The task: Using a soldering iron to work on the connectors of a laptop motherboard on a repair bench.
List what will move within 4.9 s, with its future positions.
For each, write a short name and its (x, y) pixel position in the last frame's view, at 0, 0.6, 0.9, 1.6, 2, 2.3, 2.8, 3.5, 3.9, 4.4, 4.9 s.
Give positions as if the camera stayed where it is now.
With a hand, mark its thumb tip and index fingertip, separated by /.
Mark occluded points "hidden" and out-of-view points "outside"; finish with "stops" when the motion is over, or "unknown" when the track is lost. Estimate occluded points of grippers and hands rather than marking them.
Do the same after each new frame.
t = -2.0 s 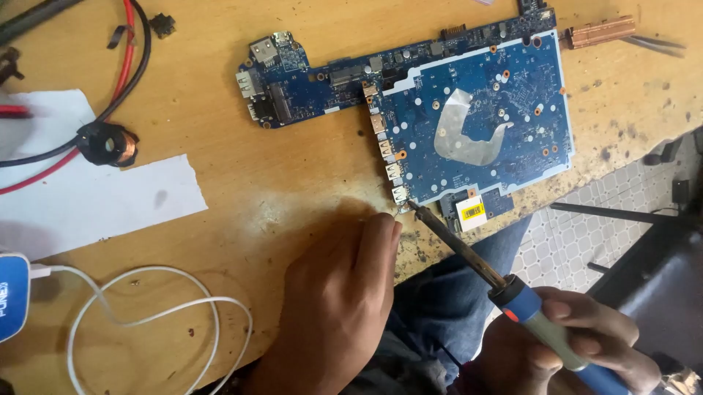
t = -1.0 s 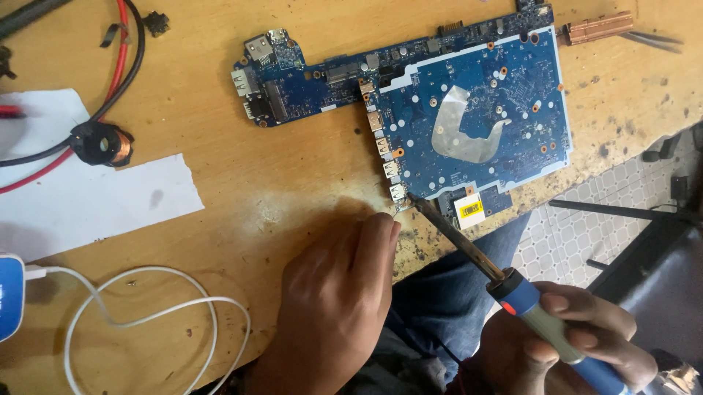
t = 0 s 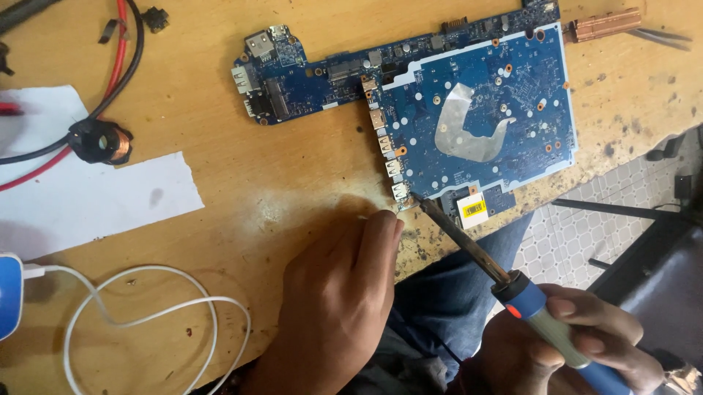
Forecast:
blue and grey soldering iron: (523, 298) (520, 299) (518, 298) (520, 296) (517, 295) (508, 293) (518, 298) (520, 304) (528, 297) (520, 300) (520, 303)
left hand: (395, 224)/(391, 252) (392, 226)/(392, 246) (396, 221)/(390, 251) (395, 229)/(391, 242) (396, 224)/(388, 248) (396, 226)/(387, 246) (380, 227)/(385, 220) (381, 230)/(387, 226) (377, 230)/(382, 228) (381, 230)/(381, 246) (381, 232)/(383, 242)
right hand: (541, 339)/(588, 348) (540, 343)/(587, 348) (538, 339)/(584, 347) (541, 338)/(586, 346) (536, 340)/(582, 350) (520, 327)/(571, 349) (534, 342)/(586, 357) (543, 349)/(591, 362) (550, 342)/(598, 349) (549, 348)/(592, 349) (551, 353)/(595, 355)

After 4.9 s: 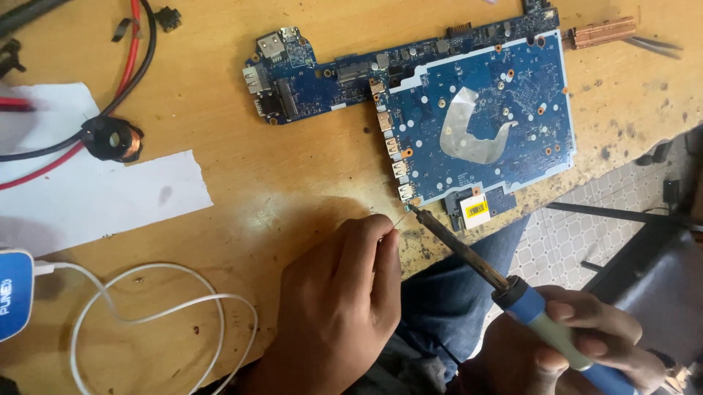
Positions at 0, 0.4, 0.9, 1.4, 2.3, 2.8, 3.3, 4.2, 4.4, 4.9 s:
blue and grey soldering iron: (523, 303) (520, 303) (526, 303) (528, 290) (533, 286) (536, 270) (538, 269) (535, 270) (538, 267) (541, 270)
thin solder wire: (400, 221) (400, 222) (402, 223) (409, 227) (408, 230) stops
left hand: (391, 233)/(391, 243) (392, 235)/(393, 243) (393, 237)/(393, 247) (396, 240)/(395, 253) (397, 243)/(396, 252) stops
right hand: (554, 352)/(596, 354) (548, 350)/(596, 356) (554, 354)/(602, 362) (551, 334)/(594, 342) (559, 327)/(605, 339) (579, 321)/(624, 307) (581, 306)/(617, 305) (581, 319)/(623, 302) (579, 322)/(631, 300) (595, 294)/(617, 310)

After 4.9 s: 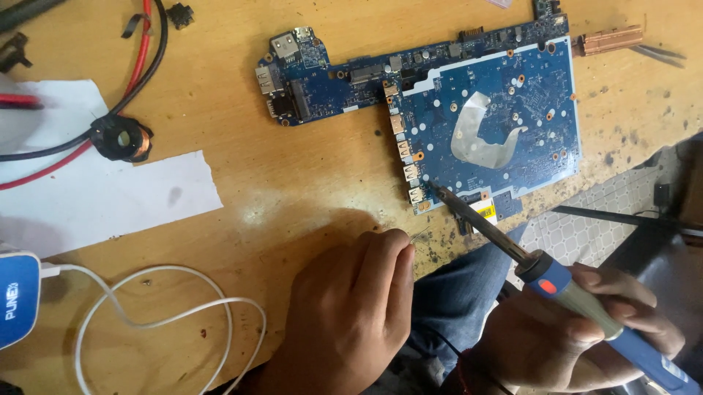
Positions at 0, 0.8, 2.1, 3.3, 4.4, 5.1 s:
blue and grey soldering iron: (548, 275) (586, 209) (600, 199) (594, 188) (567, 275) (555, 275)
left hand: (410, 251)/(407, 255) (410, 258)/(399, 274) stops
right hand: (603, 300)/(623, 316) (669, 233)/(642, 211) (685, 213)/(662, 198) (681, 202)/(651, 180) (622, 302)/(677, 312) (614, 290)/(657, 318)

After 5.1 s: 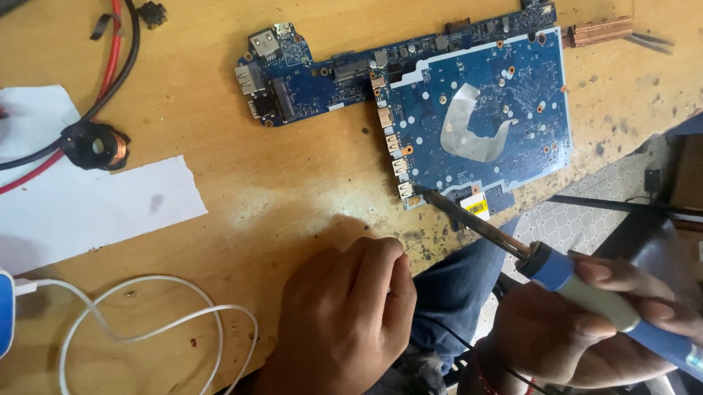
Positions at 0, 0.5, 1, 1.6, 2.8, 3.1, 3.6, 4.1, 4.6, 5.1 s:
blue and grey soldering iron: (549, 268) (547, 272) (550, 256) (545, 256) (543, 257) (545, 258) (543, 257) (557, 254) (570, 267) (554, 269)
right hand: (608, 282)/(652, 309) (583, 267)/(645, 309) (624, 282)/(660, 285) (598, 302)/(654, 302) (596, 292)/(646, 304) (596, 307)/(654, 301) (594, 303)/(659, 307) (611, 302)/(685, 286) (618, 322)/(689, 302) (614, 317)/(679, 301)

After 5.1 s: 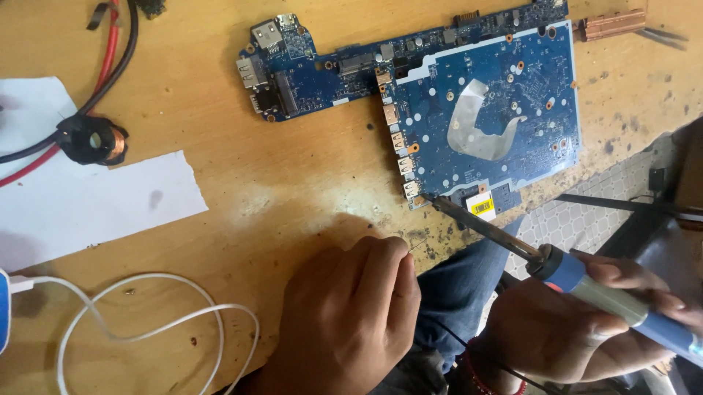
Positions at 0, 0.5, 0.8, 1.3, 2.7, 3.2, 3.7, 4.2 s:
right hand: (623, 319)/(690, 304) (617, 322)/(691, 308) (640, 323)/(690, 301) (642, 323)/(681, 307) (610, 319)/(682, 301) (610, 315)/(681, 297) (619, 311)/(691, 296) (611, 320)/(679, 299)

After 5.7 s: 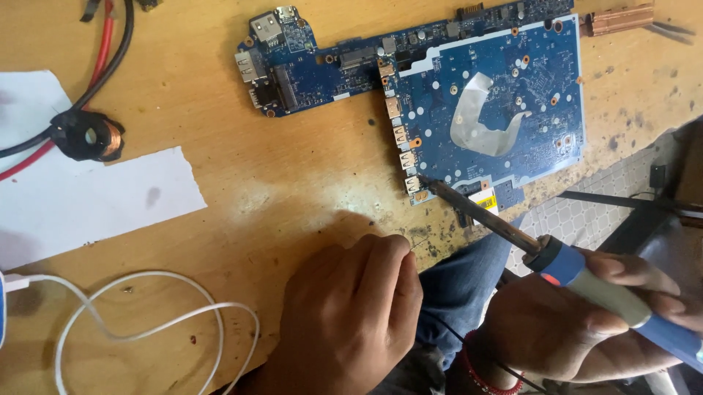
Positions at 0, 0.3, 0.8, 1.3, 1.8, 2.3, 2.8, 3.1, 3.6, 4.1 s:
thin solder wire: (418, 245) (419, 244) (419, 244) (419, 246) (418, 245) (417, 246) (417, 245) (417, 246) (400, 240) (416, 241)
left hand: (407, 254)/(399, 275) (409, 252)/(398, 274) (408, 253)/(399, 273) (409, 253)/(400, 273) (407, 252)/(400, 274) (407, 252)/(400, 273) (407, 252)/(399, 273) (408, 252)/(399, 272) (375, 261)/(385, 249) (388, 255)/(398, 260)
right hand: (617, 320)/(689, 302) (621, 307)/(689, 301) (622, 310)/(679, 300) (628, 318)/(696, 303) (622, 315)/(694, 296) (615, 329)/(684, 303) (628, 310)/(690, 300) (632, 304)/(686, 303) (640, 288)/(670, 301) (623, 325)/(689, 301)

